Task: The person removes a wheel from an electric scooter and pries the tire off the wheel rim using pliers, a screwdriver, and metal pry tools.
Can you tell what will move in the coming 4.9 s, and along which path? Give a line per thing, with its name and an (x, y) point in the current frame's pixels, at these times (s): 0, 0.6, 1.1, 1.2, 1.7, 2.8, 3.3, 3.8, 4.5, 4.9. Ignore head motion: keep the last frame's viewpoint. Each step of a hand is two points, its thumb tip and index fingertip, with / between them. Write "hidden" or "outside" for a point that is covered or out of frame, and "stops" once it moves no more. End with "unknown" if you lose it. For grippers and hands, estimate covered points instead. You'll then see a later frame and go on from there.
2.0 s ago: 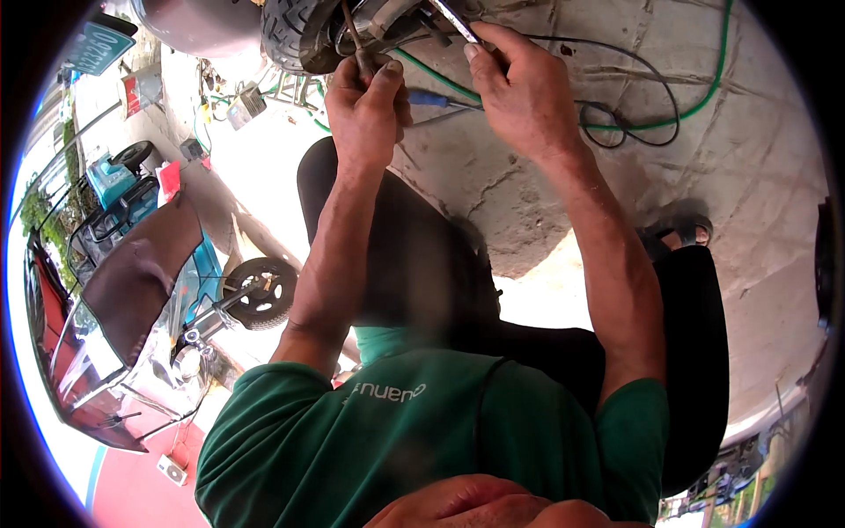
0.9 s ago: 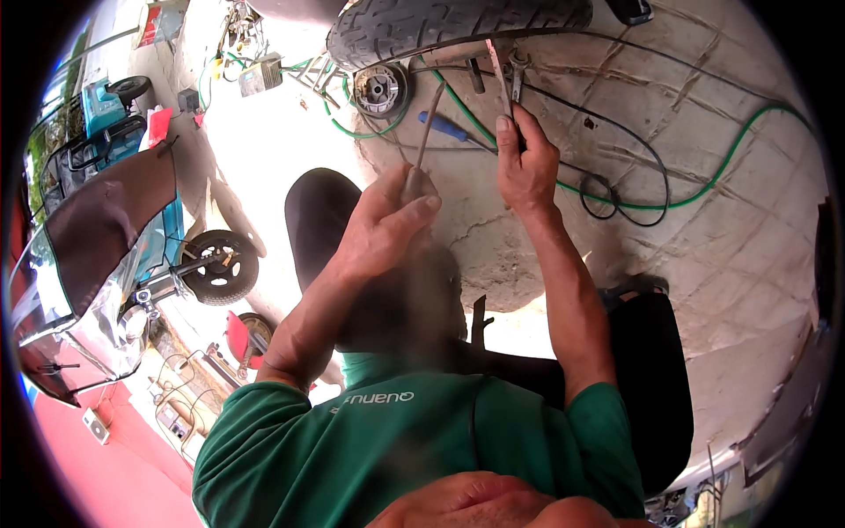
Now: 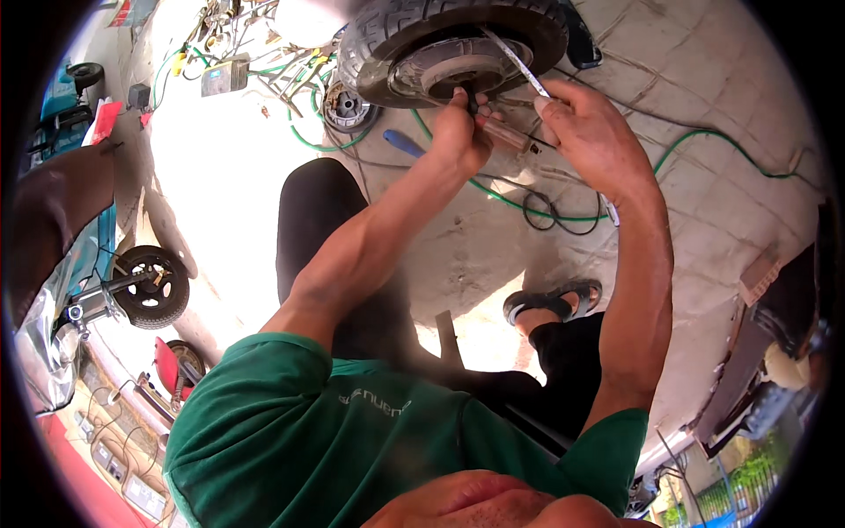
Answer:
scooter wheel with black tire: (456, 50) (455, 46) (472, 52) (493, 60) (489, 69) hidden (471, 67) (472, 62) (460, 54) (460, 53)
long screwdriver with reddish-brown handle: (494, 127) (503, 123) (436, 125) (448, 67) hidden hidden hidden (456, 105) (477, 77) (482, 153)
flat metal tire lever with red end: (544, 95) (533, 87) (526, 89) (522, 91) (564, 108) (488, 73) (480, 72) (475, 63) (489, 73) (478, 59)
left hand: (456, 89)/(474, 91) (464, 87)/(487, 86) (462, 115)/(463, 119) (475, 60)/(444, 48) (470, 1)/outside unknown
right hand: (539, 98)/(532, 99) (535, 96)/(529, 91) (518, 91)/(511, 96) (516, 93)/(508, 100) (554, 102)/(524, 95) (473, 92)/(475, 91) (462, 107)/(465, 112) (454, 107)/(454, 100) (446, 118)/(443, 82) (486, 149)/(463, 114)

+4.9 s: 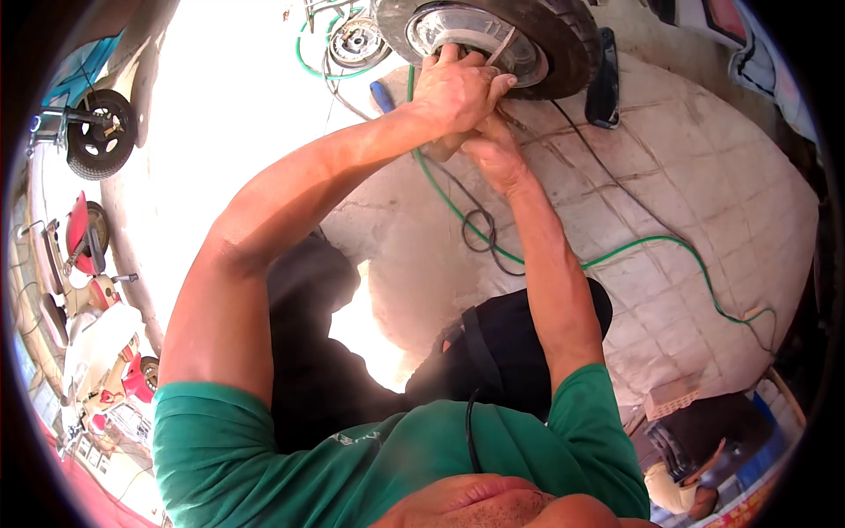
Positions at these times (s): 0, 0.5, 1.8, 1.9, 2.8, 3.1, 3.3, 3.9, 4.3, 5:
long screwdriver with reddish-brown handle: (452, 140) (445, 137) (541, 119) (540, 118) (476, 104) (491, 102) (496, 101) (512, 116) (498, 198) (533, 48)
flat metal tire lever with red end: (499, 53) (495, 50) (477, 60) (479, 60) (464, 59) (480, 59) (489, 61) (478, 55) (503, 60) (511, 66)
left hand: (506, 85)/(499, 76) (473, 88)/(484, 71) (474, 91)/(453, 88) (473, 89)/(451, 83) (457, 78)/(441, 65) (474, 84)/(460, 70) (463, 79)/(446, 67) (467, 82)/(448, 71) (487, 85)/(463, 76) (483, 82)/(474, 78)
right hand: (457, 136)/(453, 95) (461, 120)/(451, 100) (541, 134)/(549, 116) (526, 132)/(538, 115) (441, 94)/(446, 91) (454, 91)/(467, 79) (444, 93)/(452, 81) (479, 122)/(480, 136) (509, 225)/(508, 227) (552, 45)/(530, 32)

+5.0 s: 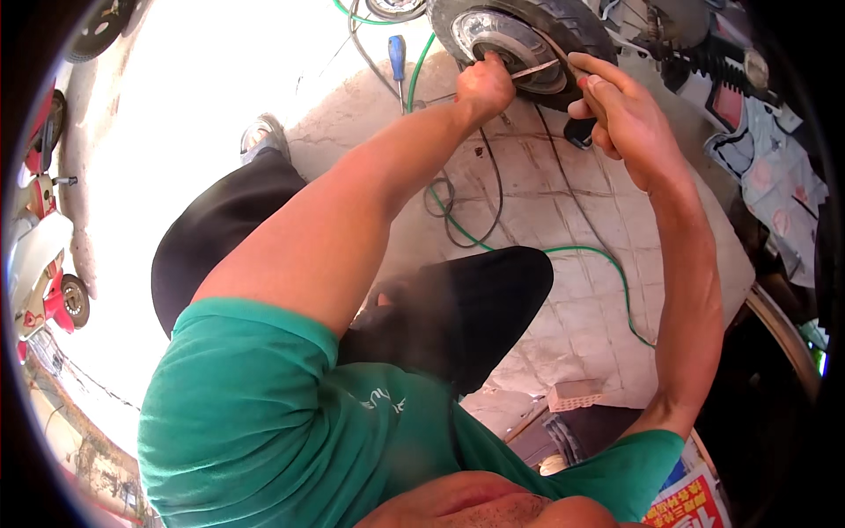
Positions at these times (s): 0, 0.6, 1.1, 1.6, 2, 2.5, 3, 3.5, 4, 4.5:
scooter wheel with black tire: (520, 46) (524, 39) (528, 42) (525, 44) (528, 44) (518, 37) (520, 33) (526, 42) (540, 69) (547, 59)
long screwdriver with reddish-brown handle: (576, 74) (559, 42) (520, 51) (516, 58) (524, 78) (519, 79) (500, 70) (526, 84) (538, 83) (520, 93)
flat metal tire lever with red end: (528, 71) (535, 79) (555, 79) (543, 79) (537, 78) (517, 75) (511, 68) (507, 80) (520, 91) (520, 91)
left hand: (498, 74)/(490, 67) (505, 76)/(497, 71) (520, 83)/(499, 76) (515, 76)/(495, 73) (517, 86)/(491, 70) (510, 88)/(486, 66) (512, 91)/(492, 68) (500, 92)/(489, 72) (601, 58)/(626, 39) (587, 71)/(609, 39)
right hand: (594, 80)/(577, 61) (565, 38)/(553, 33) (511, 63)/(518, 47) (496, 77)/(508, 55) (512, 94)/(533, 90) (510, 98)/(526, 94) (492, 100)/(502, 108) (515, 102)/(531, 104) (523, 104)/(543, 103) (501, 105)/(502, 104)

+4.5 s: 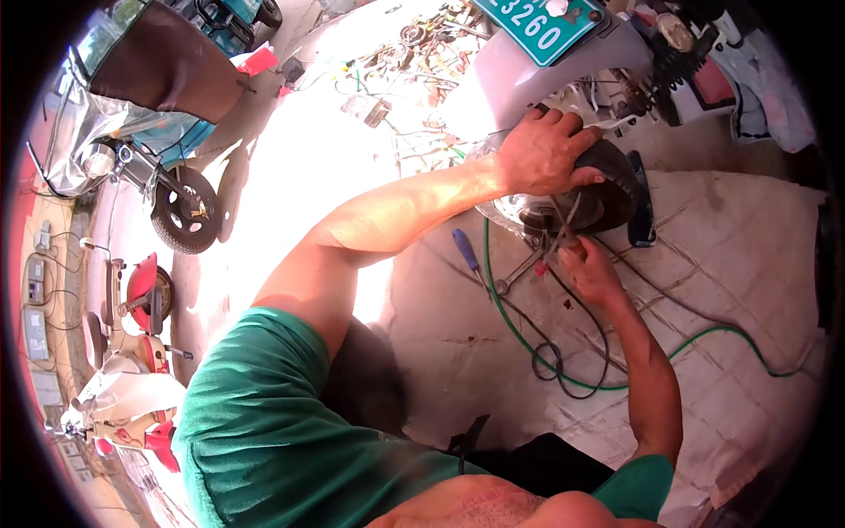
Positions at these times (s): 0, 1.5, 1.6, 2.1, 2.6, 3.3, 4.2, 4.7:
scooter wheel with black tire: (565, 191) (557, 210) (564, 207) stops
long screwdriver with reddish-brown handle: (568, 232) (619, 272) (631, 259) (629, 220) (599, 253) (590, 254) (622, 255) (625, 245)
left hand: (597, 178)/(593, 134) (579, 150)/(575, 109) (597, 158)/(595, 119) (586, 157)/(588, 118) (586, 163)/(583, 121) (587, 155)/(580, 116) (592, 160)/(589, 122) (594, 160)/(588, 121)
right hand: (558, 252)/(560, 251) (621, 286)/(615, 290) (632, 276)/(631, 277) (641, 235)/(641, 232) (593, 253)/(588, 269) (576, 251)/(566, 264) (619, 268)/(622, 258) (632, 259)/(624, 256)

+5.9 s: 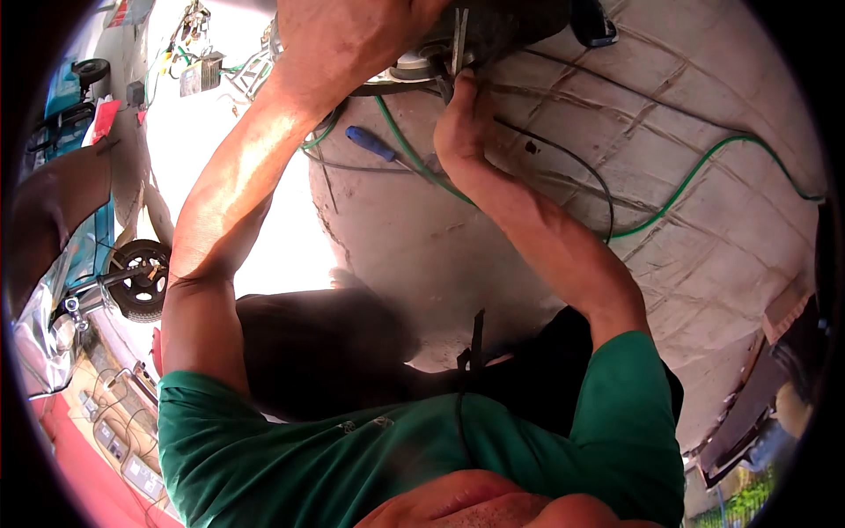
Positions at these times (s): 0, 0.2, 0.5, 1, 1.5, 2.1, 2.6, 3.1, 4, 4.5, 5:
scooter wheel with black tire: (442, 37) (415, 44) (413, 46) (417, 52) (420, 47) (383, 41) (386, 42) (405, 14) (449, 8) (461, 8) (446, 8)
long screwdriver with reddish-brown handle: (473, 69) (479, 72) (517, 66) (495, 78) (513, 83) (480, 86) (495, 74) (479, 62) (505, 54) (613, 36) outside
flat metal tire lever with red end: (458, 53) (453, 68) (493, 57) (459, 110) (459, 126) stops
left hand: outside outside outside outside outside outside outside (301, 69)/(274, 50) (392, 21)/(340, 1) outside outside
right hand: (469, 75)/(464, 74) (468, 77)/(462, 75) (500, 83)/(503, 87) (477, 83)/(466, 108) (489, 96)/(501, 105) (480, 99)/(464, 116) (459, 119)/(467, 134) (485, 55)/(474, 50) (512, 46)/(504, 36) (622, 83)/(628, 58) outside

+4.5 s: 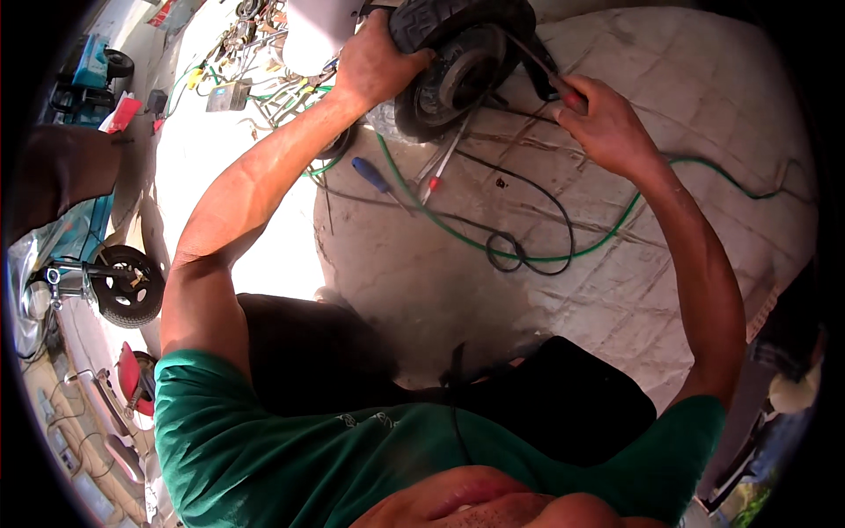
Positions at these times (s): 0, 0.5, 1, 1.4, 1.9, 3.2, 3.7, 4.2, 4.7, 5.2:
scooter wheel with black tire: (456, 63) (447, 62) (446, 64) (459, 68) (460, 67) (448, 72) (443, 68) (442, 67) (443, 68) (436, 65)
long screwdriver with reddish-brown handle: (552, 77) (535, 28) (499, 13) (524, 70) (504, 87) (539, 105) (512, 88) (472, 125) (521, 148) (530, 46)
left hand: (430, 53)/(389, 21) (420, 44)/(397, 15) (425, 49)/(399, 17) (435, 53)/(395, 18) (443, 60)/(400, 29) (419, 74)/(384, 27) (391, 101)/(367, 51) (414, 41)/(386, 21) (427, 34)/(402, 6) (428, 23)/(406, 8)
right hand: (558, 105)/(564, 91) (552, 34)/(542, 12) (532, 21)/(522, 17) (527, 92)/(529, 67) (495, 104)/(506, 87) (523, 121)/(524, 135) (477, 104)/(473, 113) (471, 102)/(464, 109) (516, 167)/(516, 155) (551, 61)/(543, 45)

